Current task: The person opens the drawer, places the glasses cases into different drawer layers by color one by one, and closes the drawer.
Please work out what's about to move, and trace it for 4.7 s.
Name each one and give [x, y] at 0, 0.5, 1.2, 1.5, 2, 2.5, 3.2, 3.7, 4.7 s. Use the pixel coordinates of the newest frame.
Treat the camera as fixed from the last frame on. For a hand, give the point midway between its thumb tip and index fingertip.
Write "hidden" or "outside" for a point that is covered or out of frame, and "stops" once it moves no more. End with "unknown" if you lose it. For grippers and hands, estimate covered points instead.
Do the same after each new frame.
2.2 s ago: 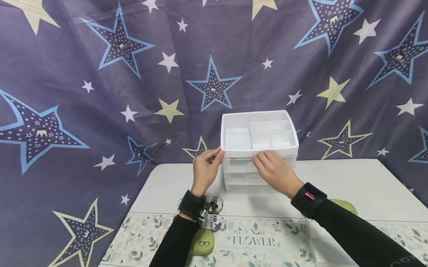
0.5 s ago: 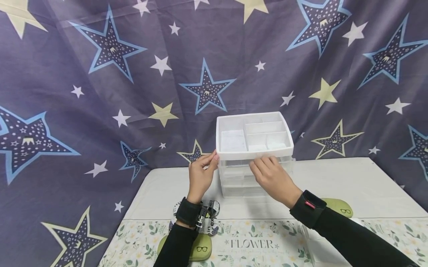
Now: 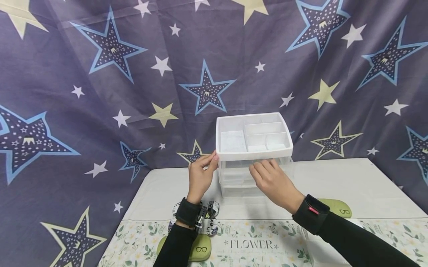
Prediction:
clear plastic top drawer: [253, 170] [254, 173] [255, 176] [256, 177] [256, 179] [257, 180] stops
right hand: [246, 168] [247, 172] [247, 177] [248, 180] [249, 183] [249, 185] [250, 188] [251, 191] [274, 231]

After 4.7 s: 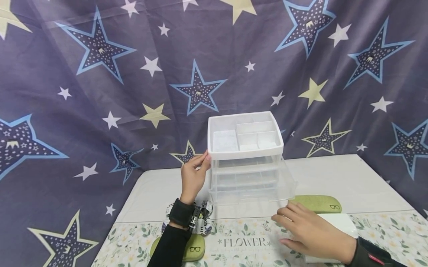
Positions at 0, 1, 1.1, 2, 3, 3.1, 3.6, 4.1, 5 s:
white glasses case: [321, 260] [321, 260] [321, 260] [323, 252] [337, 210] [339, 204] [338, 175] [323, 161] [276, 159]
right hand: [265, 228] [307, 247] [309, 247] [315, 251] [326, 210] [327, 204] [324, 174] [311, 164] [271, 164]

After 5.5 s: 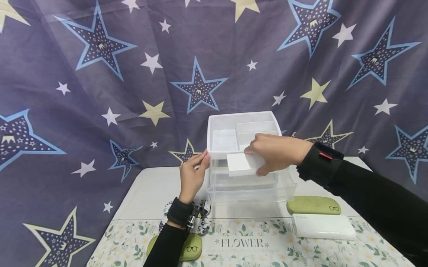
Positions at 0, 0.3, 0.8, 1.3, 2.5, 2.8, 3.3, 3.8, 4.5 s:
white glasses case: [255, 163] [249, 168] [253, 177] [255, 179] [258, 180] [258, 179] [256, 173] [256, 168] [256, 167]
right hand: [248, 168] [242, 174] [247, 180] [248, 183] [267, 183] [268, 178] [266, 173] [264, 167] [262, 169]

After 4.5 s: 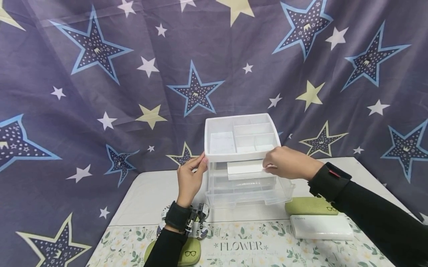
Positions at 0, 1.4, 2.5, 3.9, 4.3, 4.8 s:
white glasses case: [322, 227] [322, 227] [319, 229] [335, 209] [345, 191] [344, 171]
right hand: [259, 170] [290, 211] [304, 230] [317, 208] [327, 190] [326, 171]

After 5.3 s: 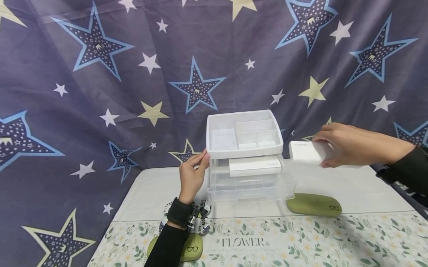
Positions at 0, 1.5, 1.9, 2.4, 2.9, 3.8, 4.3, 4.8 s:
white glasses case: [322, 154] [255, 169] [255, 175] [256, 176] stops
right hand: [307, 156] [244, 168] [245, 175] [245, 178] [245, 180] [245, 177] [243, 173] [237, 189]

